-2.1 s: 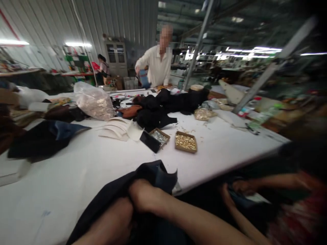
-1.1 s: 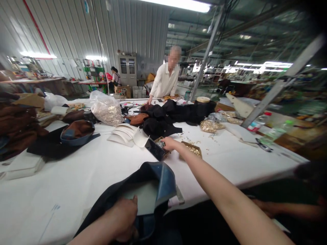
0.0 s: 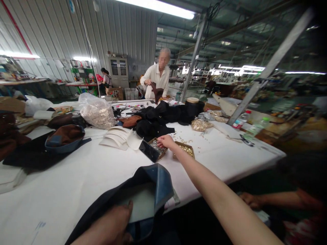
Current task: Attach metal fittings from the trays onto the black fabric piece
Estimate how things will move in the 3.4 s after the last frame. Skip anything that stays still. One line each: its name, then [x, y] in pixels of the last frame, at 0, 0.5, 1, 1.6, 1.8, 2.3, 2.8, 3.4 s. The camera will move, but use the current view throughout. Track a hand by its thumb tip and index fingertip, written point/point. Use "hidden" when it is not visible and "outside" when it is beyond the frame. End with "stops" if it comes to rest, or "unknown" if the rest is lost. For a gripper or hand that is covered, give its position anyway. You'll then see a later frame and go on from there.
black fabric piece with blue lining: [128, 201] [127, 203] [127, 203] [128, 207] [127, 210] [127, 209] [126, 209] [124, 211]
left hand: [134, 238]/[134, 209] outside/[132, 200] outside/[131, 201] [124, 242]/[129, 220] [127, 244]/[134, 204] outside/[129, 226] [128, 239]/[131, 212] [126, 240]/[130, 203]
right hand: [156, 139]/[157, 141] [161, 137]/[160, 136] [163, 134]/[163, 133] [124, 218]/[127, 223] [119, 187]/[122, 192] [131, 221]/[132, 227] unknown

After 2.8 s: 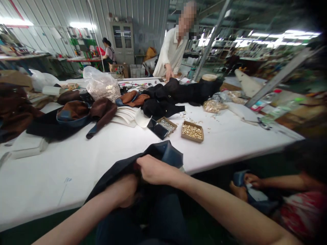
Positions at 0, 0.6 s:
left hand: [141, 194]/[142, 177] [139, 195]/[141, 169]

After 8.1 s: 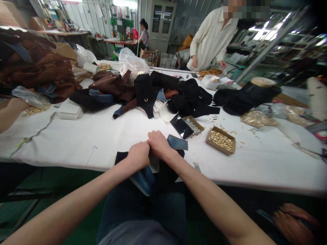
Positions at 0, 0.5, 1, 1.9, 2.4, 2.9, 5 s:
black fabric piece with blue lining: [152, 169] [152, 171] [155, 169] [195, 194] [189, 187] [188, 176] [189, 182]
left hand: [145, 155]/[146, 152] [146, 158]/[148, 151] [147, 153]/[141, 144] [202, 207]/[191, 159] [193, 209]/[188, 171] [193, 207]/[192, 172] [173, 198]/[191, 189]
right hand: [149, 143]/[151, 146] [146, 151]/[147, 151] [149, 153]/[146, 152] [198, 157]/[192, 154] [199, 169]/[197, 166] [198, 178]/[199, 171] [204, 192]/[201, 191]

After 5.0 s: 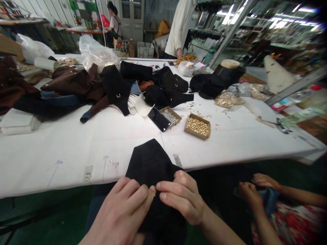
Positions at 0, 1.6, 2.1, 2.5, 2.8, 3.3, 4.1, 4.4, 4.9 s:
black fabric piece with blue lining: [153, 187] [194, 165] [192, 158] [192, 158] [192, 164] [195, 188] [199, 209] [197, 211] [197, 218]
small gold metal stud: hidden hidden hidden hidden hidden [184, 163] [196, 179] [195, 179] [193, 187]
left hand: [137, 210]/[157, 194] [187, 137]/[177, 139] [199, 125]/[196, 125] [201, 122]/[197, 124] [213, 125]/[209, 128] [188, 163]/[181, 163] [199, 179]/[194, 181] [197, 178]/[193, 180] [197, 186]/[196, 192]
right hand: [167, 198]/[163, 197] [201, 159]/[195, 158] [199, 157]/[190, 156] [198, 156]/[191, 155] [199, 159]/[193, 157] [203, 173]/[200, 169] [204, 186]/[201, 183] [201, 187]/[200, 185] [202, 194]/[198, 191]

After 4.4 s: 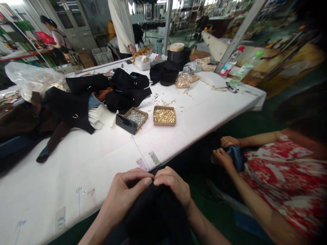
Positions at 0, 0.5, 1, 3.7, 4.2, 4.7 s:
black fabric piece with blue lining: [156, 214] [150, 226] [156, 207] [142, 183] [126, 191] [111, 200]
small gold metal stud: [153, 179] [146, 192] [149, 193] [119, 172] hidden hidden
left hand: [153, 179]/[154, 180] [147, 190]/[152, 194] [139, 213]/[145, 227] unknown
right hand: [160, 184]/[156, 184] [158, 194]/[152, 193] [158, 194]/[153, 198] [119, 157]/[121, 158] [116, 154]/[113, 153] [103, 143]/[110, 136]

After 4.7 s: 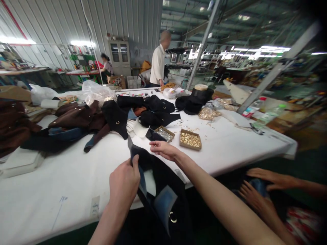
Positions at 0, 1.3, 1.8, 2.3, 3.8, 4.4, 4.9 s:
black fabric piece with blue lining: [161, 194] [161, 200] [160, 199] [158, 199] [151, 201] stops
small gold metal stud: hidden [140, 172] [130, 173] [126, 171] [123, 178] [125, 177] hidden
left hand: [135, 157]/[136, 169] [154, 202]/[160, 197] [155, 209]/[148, 199] [149, 208]/[143, 201] [139, 204]/[143, 193] [143, 201]/[142, 191] [133, 168]/[140, 158]

